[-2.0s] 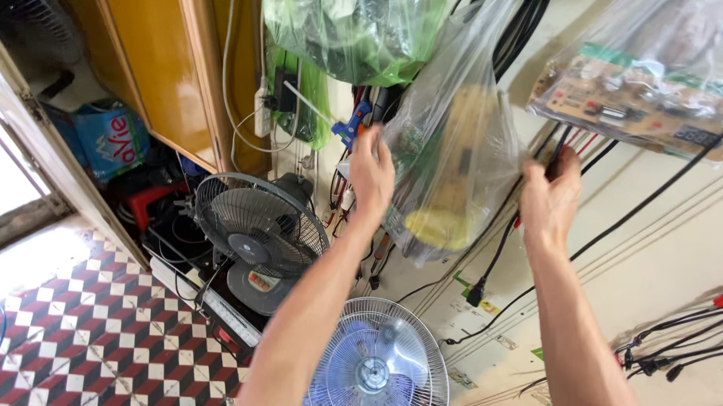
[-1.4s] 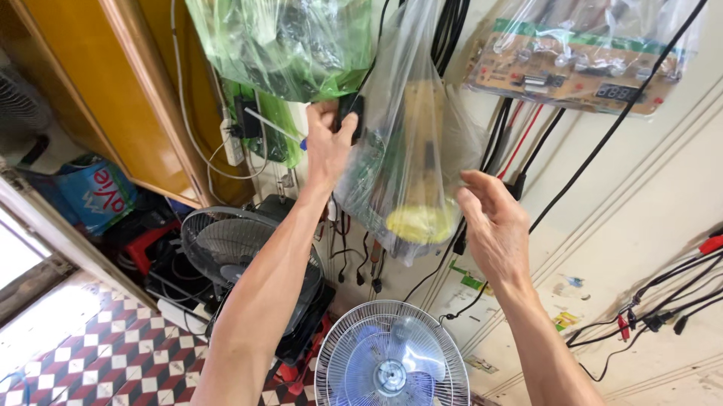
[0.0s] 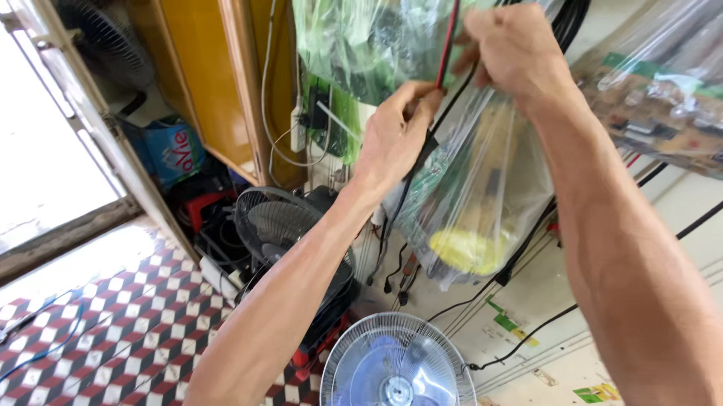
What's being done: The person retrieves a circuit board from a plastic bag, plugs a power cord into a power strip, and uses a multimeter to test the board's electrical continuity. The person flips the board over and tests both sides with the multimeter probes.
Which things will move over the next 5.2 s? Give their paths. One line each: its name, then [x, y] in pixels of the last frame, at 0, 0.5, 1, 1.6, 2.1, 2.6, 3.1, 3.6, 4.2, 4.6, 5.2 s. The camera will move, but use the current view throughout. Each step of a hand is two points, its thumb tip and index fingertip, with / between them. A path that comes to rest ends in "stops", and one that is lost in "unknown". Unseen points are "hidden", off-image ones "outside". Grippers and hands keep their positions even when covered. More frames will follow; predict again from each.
red and black probe leads with black adapter: [441, 81] hidden hidden [195, 137] [343, 216] outside outside hidden hidden hidden hidden
left hand: [436, 100]/[439, 93] [360, 19]/outside outside [220, 32]/[227, 41] [217, 80]/[229, 97] outside outside unknown

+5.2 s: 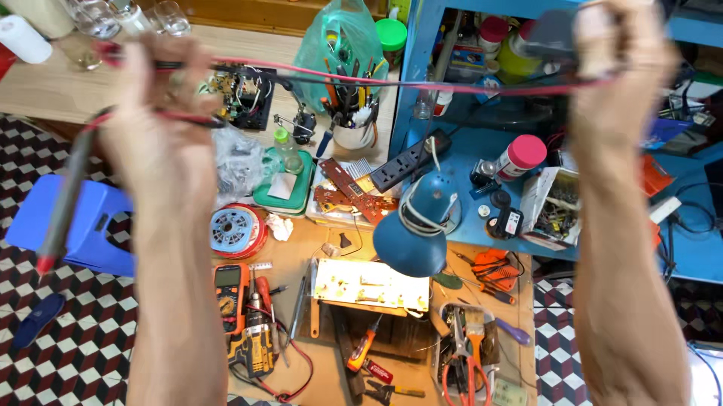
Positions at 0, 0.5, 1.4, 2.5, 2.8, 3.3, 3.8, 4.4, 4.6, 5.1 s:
red and black probe leads with black adapter: [294, 74] [384, 182] [399, 186] [389, 195] [392, 196] [390, 195] [389, 200] [390, 198] [395, 199] [399, 199]
white lamp plug and cord: [430, 143] [430, 143] [430, 143] [439, 141] [437, 139] [403, 158] [400, 164] [400, 164] [404, 161] [415, 155]
black power strip: [407, 162] [407, 162] [419, 155] [413, 157] [413, 155] [417, 152] [418, 149] [419, 146] [423, 146] [425, 147]
left hand: [130, 64]/[153, 59] [349, 170]/[351, 193] [391, 166]/[388, 169] [393, 166]/[387, 167] [393, 162]/[384, 166] [387, 163]/[391, 166] [388, 161]/[390, 164] [389, 161]/[392, 164] [391, 161]/[393, 165] [396, 168]/[397, 165]
right hand: [584, 42]/[586, 42] [469, 136]/[480, 128] [461, 161]/[472, 155] [436, 141]/[443, 138] [434, 141]/[441, 137] [410, 163]/[400, 155] [407, 168]/[399, 163] [410, 168]/[397, 163] [408, 162]/[396, 155] [463, 160]/[481, 173]

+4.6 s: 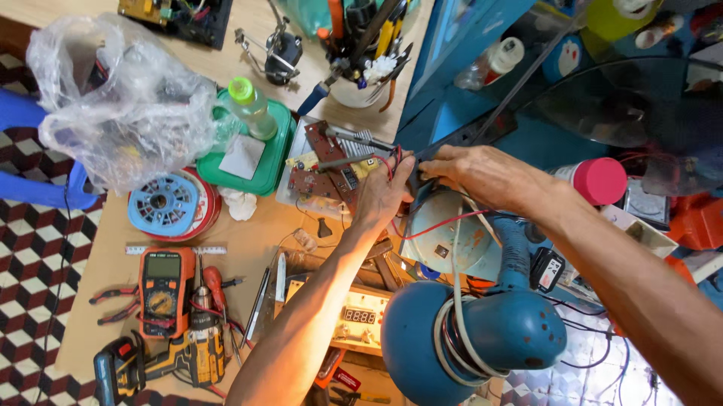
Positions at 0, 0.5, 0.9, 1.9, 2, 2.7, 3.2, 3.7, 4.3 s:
red and black probe leads with black adapter: [404, 212] [409, 212] [419, 205] [418, 201] [419, 199] [414, 198] [705, 161] outside outside
white lamp plug and cord: [433, 170] [452, 166] [452, 166] [452, 166] [452, 166] [452, 166] [452, 166] [452, 166] hidden
black power strip: [461, 143] [464, 143] [478, 145] stops
left hand: [410, 159]/[409, 156] [414, 167]/[414, 156] [422, 159]/[419, 151] [432, 149]/[430, 144] [432, 150]/[431, 146] [422, 136]/[414, 130] outside outside outside
right hand: [442, 179]/[424, 161] [512, 178]/[529, 197] [524, 163]/[552, 152] [503, 146]/[527, 101] [503, 146]/[525, 102] [498, 147]/[525, 105] outside/[662, 156] outside outside

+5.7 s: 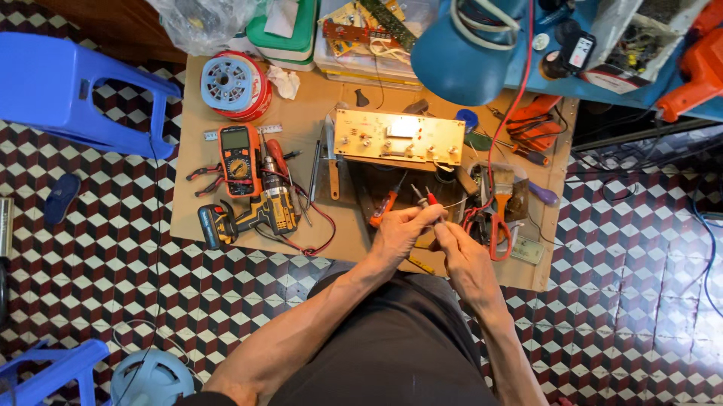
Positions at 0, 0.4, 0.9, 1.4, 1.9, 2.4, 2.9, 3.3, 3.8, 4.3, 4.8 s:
red and black probe leads with black adapter: [480, 209] [469, 202] [480, 188] [480, 185] [487, 190] [482, 192] [483, 198] [484, 198] [475, 197] [465, 197] [467, 194]
long yellow circuit board with digit display: [399, 136] [399, 136] [399, 135] [406, 135] [426, 133] [435, 136] [420, 140] [421, 142] [404, 138] [389, 141] [391, 140]
left hand: [436, 209]/[443, 219] [398, 188]/[397, 175] [336, 130]/[323, 118] [366, 137]/[339, 104] [385, 130]/[357, 88] [409, 134]/[392, 78] [384, 112]/[367, 74] [380, 114]/[363, 83] [361, 112]/[357, 81] [346, 108]/[346, 82] [345, 110]/[342, 83]
right hand: [438, 239]/[436, 218] [455, 197]/[454, 200] [473, 140]/[475, 155] [471, 140]/[469, 152] [489, 146]/[484, 154] [473, 160]/[467, 169] [473, 167]/[474, 182] [475, 167]/[475, 180] [449, 175]/[444, 184] [431, 183]/[427, 186] [439, 179]/[435, 183]

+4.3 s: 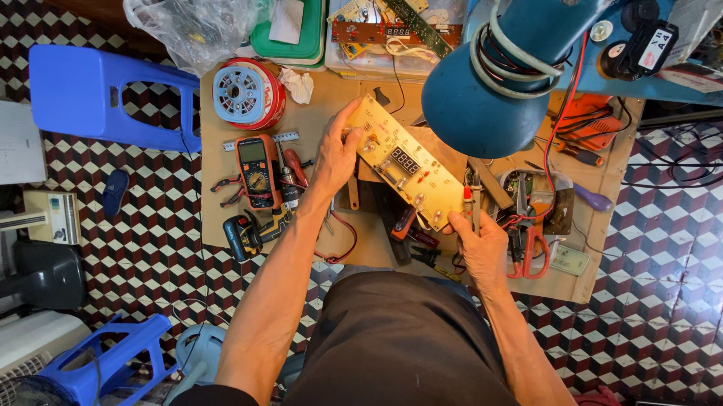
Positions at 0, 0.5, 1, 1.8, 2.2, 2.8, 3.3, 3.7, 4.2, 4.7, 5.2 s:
red and black probe leads with black adapter: [491, 231] [495, 227] [496, 228] [500, 224] [503, 224] [506, 220] [517, 225] [501, 236] [477, 246] [471, 248] [439, 248]
long yellow circuit board with digit display: [407, 164] [409, 164] [411, 163] [410, 169] [424, 168] [430, 167] [410, 168] [394, 157] [391, 148] [394, 142] [407, 138]
left hand: [357, 130]/[356, 101] [356, 134]/[352, 104] [357, 137]/[350, 108] [343, 154]/[345, 148] [355, 162]/[361, 162] [362, 167]/[366, 162] [342, 174]/[350, 171] [334, 197]/[340, 192] [345, 200]/[349, 192] [379, 201]/[380, 192] [400, 206]/[400, 202]
right hand: [453, 215]/[449, 215] [463, 210]/[458, 213] [470, 203]/[465, 208] [485, 173]/[485, 184] [494, 165]/[493, 174] [499, 164]/[498, 168] [535, 176]/[519, 177] [514, 213]/[497, 208] [468, 234]/[459, 234] [455, 241]/[446, 245] [426, 228]/[418, 233]

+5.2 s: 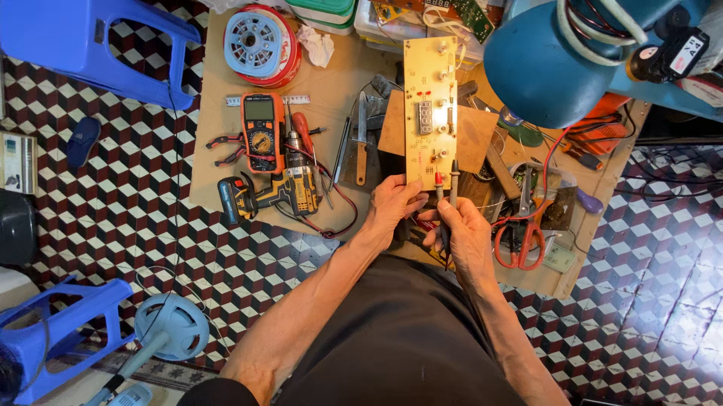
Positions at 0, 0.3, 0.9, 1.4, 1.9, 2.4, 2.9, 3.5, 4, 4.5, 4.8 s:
red and black probe leads with black adapter: [458, 223] [445, 220] [443, 219] [433, 210] [429, 196] [429, 195] [434, 198] [444, 208] [445, 217] stops
left hand: [416, 181]/[413, 178] [414, 191]/[412, 188] [413, 172]/[413, 159] [418, 170]/[418, 158] [419, 167]/[421, 152] [418, 167]/[423, 153] [422, 166]/[427, 151] [428, 172]/[433, 157] stops
right hand: [447, 202]/[436, 207] [436, 202]/[427, 204] [467, 193]/[465, 178] [458, 179]/[458, 167] [453, 172]/[454, 160] [453, 169]/[451, 159] [461, 169]/[459, 160] [461, 177]/[458, 168] stops

